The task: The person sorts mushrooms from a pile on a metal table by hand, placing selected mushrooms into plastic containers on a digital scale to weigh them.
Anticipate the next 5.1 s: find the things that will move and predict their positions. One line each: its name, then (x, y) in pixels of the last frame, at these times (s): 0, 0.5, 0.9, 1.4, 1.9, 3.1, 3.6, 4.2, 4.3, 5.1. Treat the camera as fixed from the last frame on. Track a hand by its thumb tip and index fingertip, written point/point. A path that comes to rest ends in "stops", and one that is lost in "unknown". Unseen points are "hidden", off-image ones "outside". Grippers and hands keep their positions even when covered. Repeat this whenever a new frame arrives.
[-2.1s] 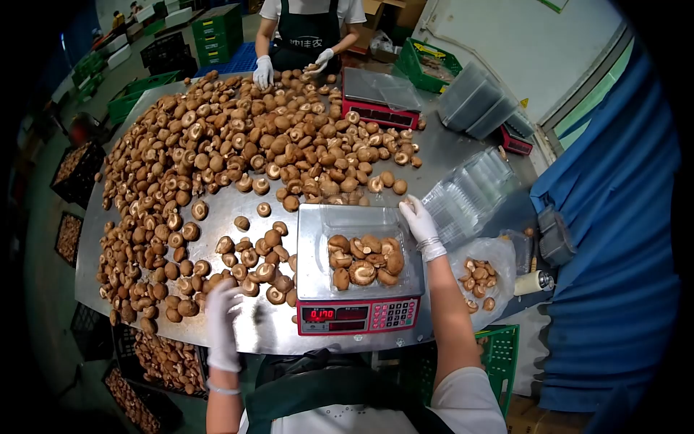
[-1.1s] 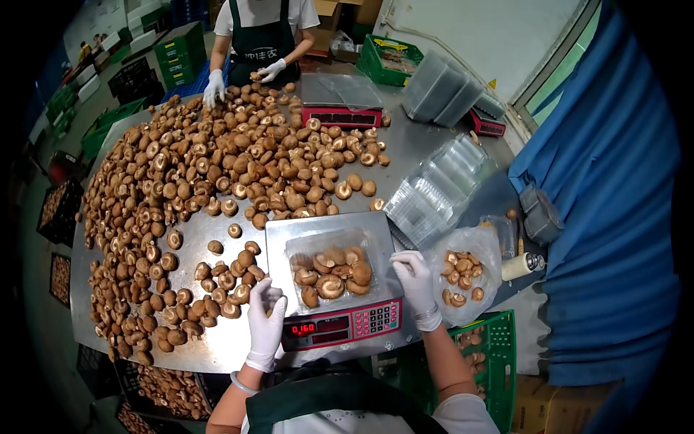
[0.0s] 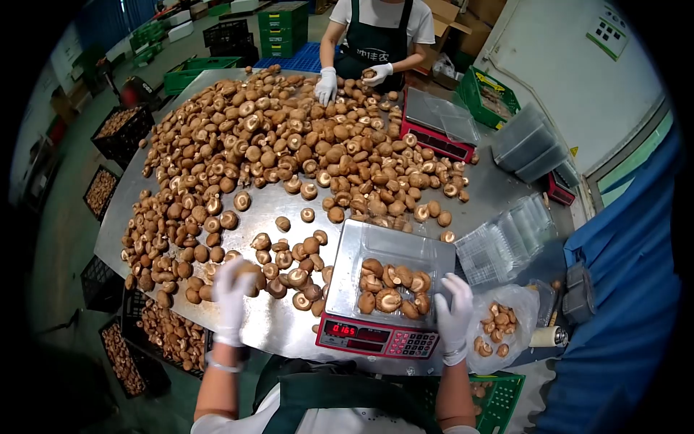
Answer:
brown shiitake mushroom: hidden (308, 246) (323, 243) (215, 235) hidden hidden hidden hidden hidden hidden
left hand: (250, 281)/(243, 264) (299, 256)/(296, 238) (312, 233)/(326, 228) (207, 240)/(209, 225) (296, 287)/(290, 269) (166, 313)/(160, 301) (177, 284)/(164, 268) (129, 299)/(120, 291) (128, 293)/(120, 285) (146, 265)/(145, 261)
right hand: (434, 297)/(442, 282) (436, 290)/(436, 274) (444, 298)/(439, 288) (454, 300)/(451, 289) (445, 284)/(437, 276) (460, 278)/(449, 270) (404, 275)/(399, 263) (320, 284)/(318, 273) (313, 283)/(312, 271) (296, 285)/(295, 273)

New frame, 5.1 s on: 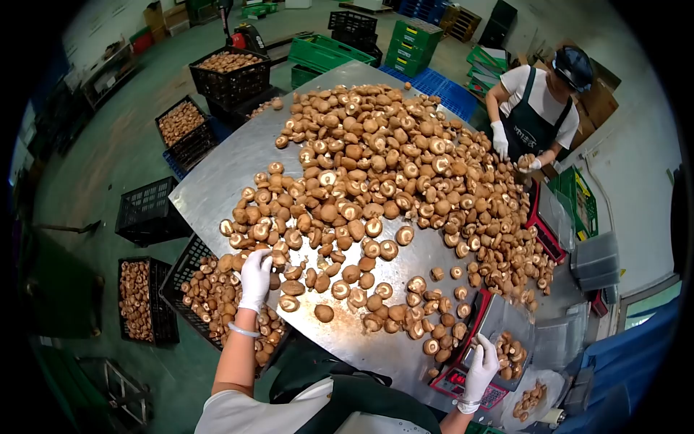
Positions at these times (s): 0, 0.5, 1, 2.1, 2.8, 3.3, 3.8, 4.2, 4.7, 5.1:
clear plastic clamshell filled with mushrooms: (506, 355) (506, 355) (506, 355) (506, 355) (506, 355) (505, 355) (501, 357) (536, 423) outside hidden
brown shiitake mushroom: hidden hidden (348, 201) (472, 258) (515, 365) hidden hidden hidden hidden hidden
left hand: (270, 259)/(268, 253) (238, 254)/(228, 245) (348, 213)/(344, 201) (467, 267)/(480, 246) (475, 350)/(481, 338) (481, 370)/(478, 352) (486, 369)/(488, 360) (515, 421)/(522, 415) (496, 410)/(499, 406) (458, 402)/(460, 392)
right hand: (478, 346)/(479, 336) (492, 358)/(492, 350) (477, 353)/(478, 344) (431, 368)/(432, 356) (530, 395)/(531, 387) (550, 334)/(545, 324) (513, 376)/(507, 377) outside outside (559, 361)/(561, 358)

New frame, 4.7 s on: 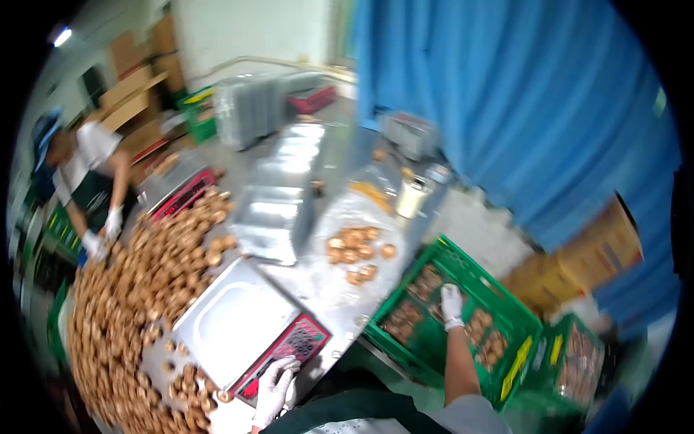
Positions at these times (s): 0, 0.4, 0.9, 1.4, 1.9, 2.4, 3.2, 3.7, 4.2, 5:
empty clear plastic clamshell: hidden (269, 229) (229, 263) hidden hidden hidden (233, 326) stops
left hand: (290, 371)/(291, 360) (255, 418)/(251, 408) outside outside outside outside unknown
right hand: (443, 285)/(442, 284) (287, 226)/(288, 218) (213, 283)/(211, 269) outside outside outside outside outside outside outside

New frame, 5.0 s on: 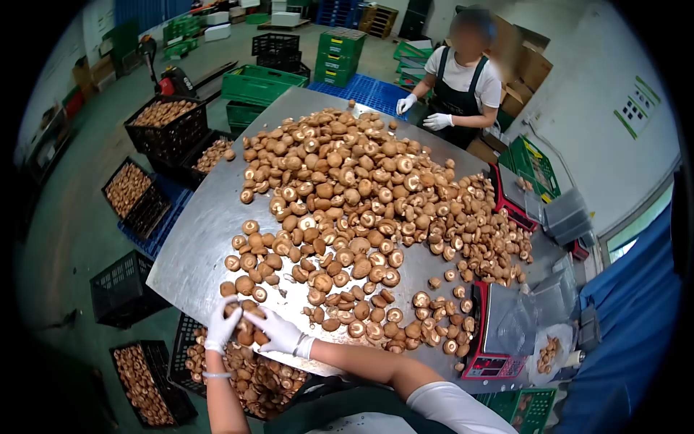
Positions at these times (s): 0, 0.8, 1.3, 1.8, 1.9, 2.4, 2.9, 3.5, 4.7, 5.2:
heap of brown mushrooms: (331, 190) (331, 190) (323, 171) (325, 192) (328, 203) (371, 242) (384, 262) (370, 266) (397, 288) (401, 292)
left hand: (239, 311)/(235, 299) (221, 222)/(215, 212) (260, 161)/(255, 159) (290, 170)/(292, 167) (294, 181)/(295, 174) (363, 201)/(364, 193) (330, 218)/(327, 194) (311, 195)/(317, 194) (369, 280)/(364, 259) (422, 362)/(410, 346)
right hand: (263, 348)/(246, 311) (364, 227)/(360, 210) (346, 138)/(354, 126) (344, 149)/(347, 146) (343, 155)/(347, 152) (379, 206)/(377, 198) (434, 231)/(433, 212) (440, 248)/(447, 233) (437, 316)/(445, 293) (447, 341)/(446, 326)

